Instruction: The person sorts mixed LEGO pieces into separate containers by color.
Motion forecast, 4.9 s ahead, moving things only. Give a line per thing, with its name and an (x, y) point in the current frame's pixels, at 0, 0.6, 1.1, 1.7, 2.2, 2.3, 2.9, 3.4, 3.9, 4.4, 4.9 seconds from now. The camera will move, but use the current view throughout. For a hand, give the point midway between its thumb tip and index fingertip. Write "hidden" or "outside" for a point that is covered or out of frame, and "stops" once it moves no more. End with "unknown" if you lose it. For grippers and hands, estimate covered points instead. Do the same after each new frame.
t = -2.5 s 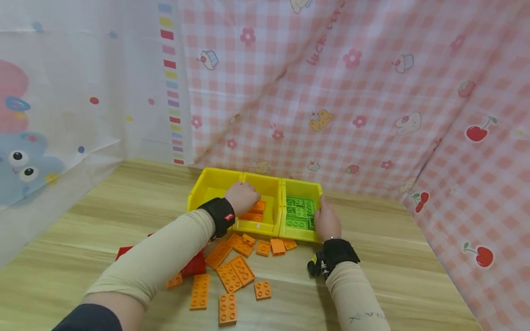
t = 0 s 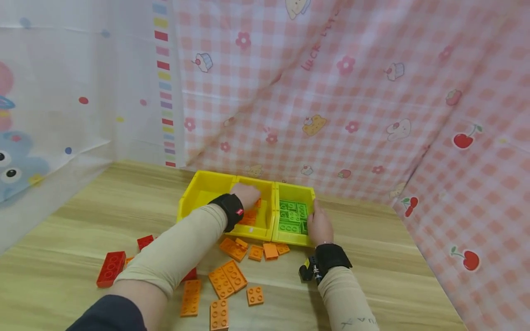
orange 2x4 plate: (257, 202) (253, 209) (247, 209) (247, 209) (247, 209) (247, 209) (247, 209) hidden hidden hidden hidden
orange 2x4 plate: (220, 283) (220, 283) (220, 283) (223, 289) (217, 285) (216, 285) (257, 197) (252, 205) (252, 208) (246, 206) (246, 206)
left hand: (253, 199) (248, 206) (245, 228) (222, 279) (212, 277) (212, 276) (248, 199) (243, 199) (242, 201) (220, 251) (193, 287)

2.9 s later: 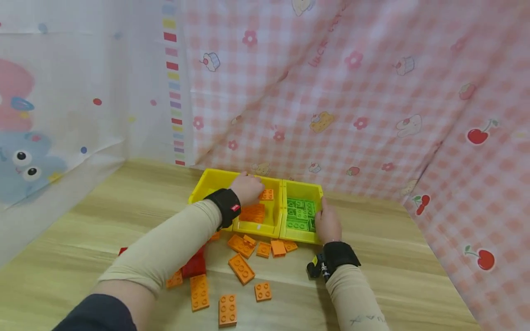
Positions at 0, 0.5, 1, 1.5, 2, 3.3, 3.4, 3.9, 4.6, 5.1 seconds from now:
orange 2x4 plate: (265, 195) (260, 203) (259, 206) (253, 204) (253, 204) hidden hidden hidden hidden hidden
orange 2x4 plate: (200, 291) (200, 291) (200, 291) (200, 291) (200, 296) (262, 197) (262, 199) (261, 202) (254, 201) (254, 201)
left hand: (256, 197) (251, 197) (249, 199) (228, 248) (202, 282) (257, 192) (256, 193) (253, 196) (242, 242) (233, 242)

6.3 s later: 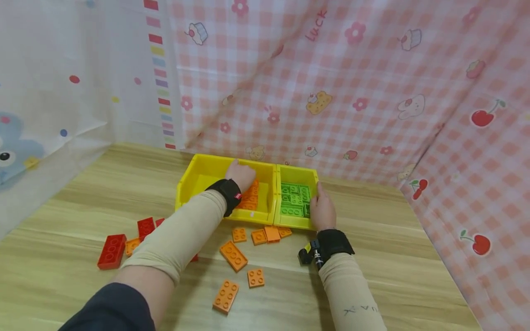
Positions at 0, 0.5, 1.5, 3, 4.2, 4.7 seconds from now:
orange 2x4 plate: (234, 256) (234, 256) (235, 259) (243, 198) (243, 198) hidden
orange 2x4 brick: (226, 295) (226, 295) (226, 295) (226, 295) (255, 244) hidden
left hand: (247, 180) (253, 198) (231, 253) (217, 207) (247, 237) unknown

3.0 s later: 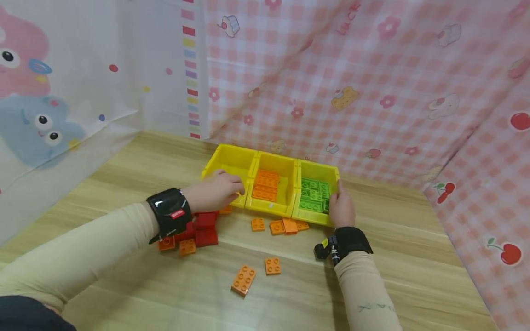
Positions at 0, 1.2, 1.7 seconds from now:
orange 2x4 brick: (243, 279) (275, 235) hidden
left hand: (240, 196) (268, 227) unknown

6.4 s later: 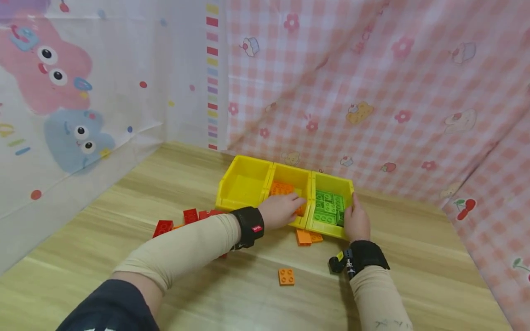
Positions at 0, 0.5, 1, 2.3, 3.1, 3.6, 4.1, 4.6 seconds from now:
small light orange brick: (304, 237) (306, 238) (292, 245) (284, 186) (283, 188) stops
left hand: (299, 208) (301, 238) (291, 238) (284, 177) (277, 185) (234, 217) (182, 242) (184, 247)

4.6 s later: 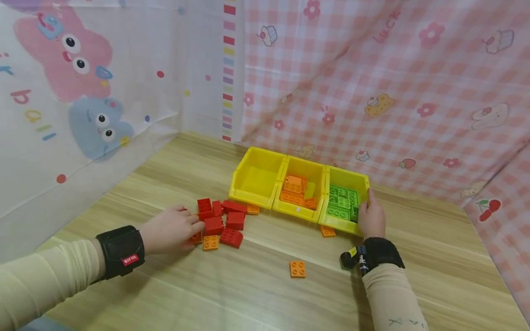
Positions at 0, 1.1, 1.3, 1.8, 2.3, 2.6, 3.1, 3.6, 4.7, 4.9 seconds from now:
small dark orange brick: (196, 237) (315, 178) stops
small orange 2x2 plate: (297, 268) (297, 268) (297, 268) (297, 268) (297, 268) (299, 273) (304, 263) (311, 192) stops
left hand: (198, 235) (311, 178) (313, 178) (313, 177) (297, 209) (297, 263) (307, 251) (309, 186) (306, 200) (315, 227)

